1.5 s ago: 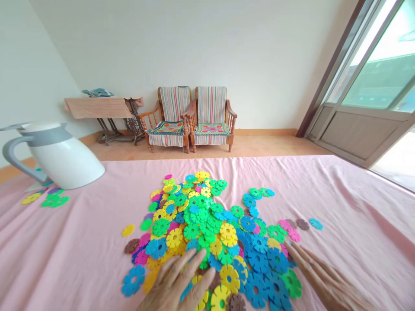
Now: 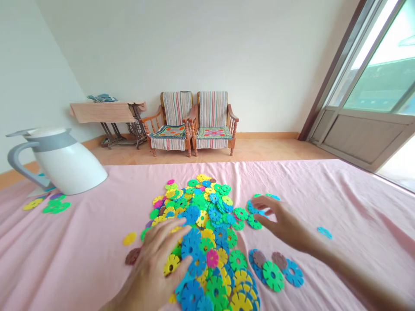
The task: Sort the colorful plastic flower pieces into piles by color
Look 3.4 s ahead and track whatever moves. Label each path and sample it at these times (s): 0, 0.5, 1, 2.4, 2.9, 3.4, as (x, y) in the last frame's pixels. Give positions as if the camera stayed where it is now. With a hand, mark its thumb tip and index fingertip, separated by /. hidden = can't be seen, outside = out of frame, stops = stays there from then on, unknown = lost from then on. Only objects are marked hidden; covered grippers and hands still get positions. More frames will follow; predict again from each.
left hand: (185, 254)/(190, 229) (239, 302)/(247, 289) (156, 241)/(155, 212) (194, 239)/(192, 208) (189, 234)/(184, 207) (169, 219)/(168, 204)
right hand: (258, 214)/(252, 204) (272, 240)/(259, 229) (260, 217)/(259, 188) (243, 182)/(242, 173) (279, 192)/(280, 183) (300, 188)/(307, 182)

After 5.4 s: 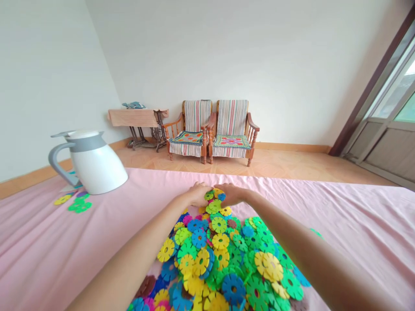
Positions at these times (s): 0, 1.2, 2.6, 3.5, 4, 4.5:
pile of colorful plastic flower pieces: (219, 252) (218, 296) (217, 286) (229, 277) (219, 292) (216, 288)
left hand: (209, 205)/(214, 194) outside outside/(157, 264) (219, 276)/(224, 253) (165, 278)/(182, 247) outside/(178, 297)
right hand: (222, 209)/(213, 188) outside/(389, 301) outside/(281, 238) (247, 264)/(239, 230) (217, 295)/(200, 244) outside

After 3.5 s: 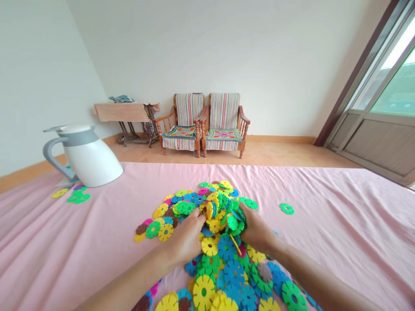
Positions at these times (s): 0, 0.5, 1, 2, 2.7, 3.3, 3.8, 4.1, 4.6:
pile of colorful plastic flower pieces: (217, 242) (208, 250) (206, 250) (206, 247) (206, 237) (208, 236) (213, 240) (209, 233) (208, 233)
left hand: (209, 242)/(214, 226) (164, 245)/(178, 223) outside/(176, 260) (196, 224)/(198, 195) (189, 229)/(199, 197) (210, 217)/(214, 187) (205, 216)/(217, 197) (183, 210)/(188, 177) (201, 210)/(205, 182)
right hand: (231, 231)/(226, 207) (206, 250)/(192, 217) outside/(241, 265) (219, 211)/(212, 192) (231, 225)/(218, 192) (223, 211)/(215, 189) (241, 208)/(231, 199) (231, 207)/(225, 175) (215, 210)/(207, 180)

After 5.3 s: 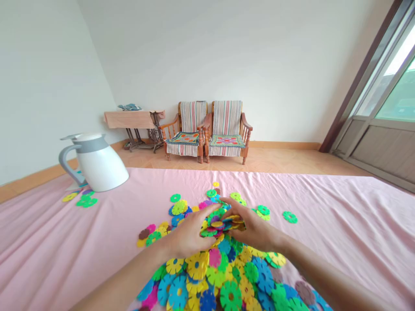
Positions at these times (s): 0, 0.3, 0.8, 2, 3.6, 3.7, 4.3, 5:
pile of colorful plastic flower pieces: (215, 255) (227, 263) (214, 254) (209, 251) (213, 248) (214, 251) (205, 253) (208, 240)
left hand: (214, 239)/(224, 204) (228, 294)/(242, 245) outside (172, 260)/(194, 221) outside (193, 310)/(206, 288) (181, 240)/(186, 225) (191, 206)/(192, 198)
right hand: (235, 234)/(219, 199) (271, 248)/(255, 220) outside/(286, 253) (252, 265)/(240, 219) outside/(269, 268) (272, 310)/(249, 261) (229, 237)/(223, 239) (262, 218)/(262, 206)

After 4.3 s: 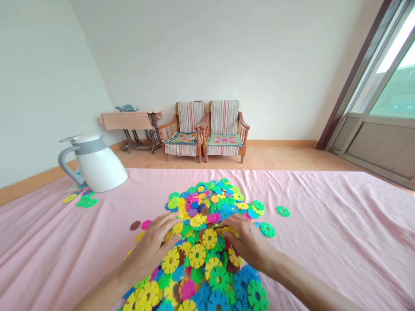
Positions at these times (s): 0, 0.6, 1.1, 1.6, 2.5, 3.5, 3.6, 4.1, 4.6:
pile of colorful plastic flower pieces: (202, 246) (206, 235) (207, 229) (207, 235) (211, 239) (202, 244) (202, 245) (198, 267) (206, 269)
left hand: (179, 235)/(184, 221) (189, 203)/(190, 195) (204, 180)/(206, 181) (210, 189)/(210, 197) (222, 192)/(221, 194) (195, 190)/(196, 191) (199, 199)/(201, 199) (205, 229)/(212, 224) outside/(224, 259)
right hand: (225, 231)/(219, 233) (257, 213)/(258, 202) (219, 183)/(221, 176) (209, 196)/(208, 192) (226, 196)/(226, 193) (203, 187)/(206, 181) (204, 195)/(205, 191) (213, 257)/(207, 235) (256, 219)/(256, 207)

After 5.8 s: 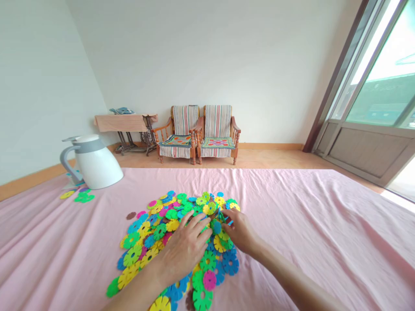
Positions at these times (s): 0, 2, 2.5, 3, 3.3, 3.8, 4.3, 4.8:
pile of colorful plastic flower pieces: (180, 246) (187, 238) stops
blue plastic flower piece: hidden (229, 203) (229, 203) (229, 203) (229, 204) (250, 210) (273, 234) (273, 234)
left hand: (207, 241)/(215, 235) (181, 216)/(184, 215) stops

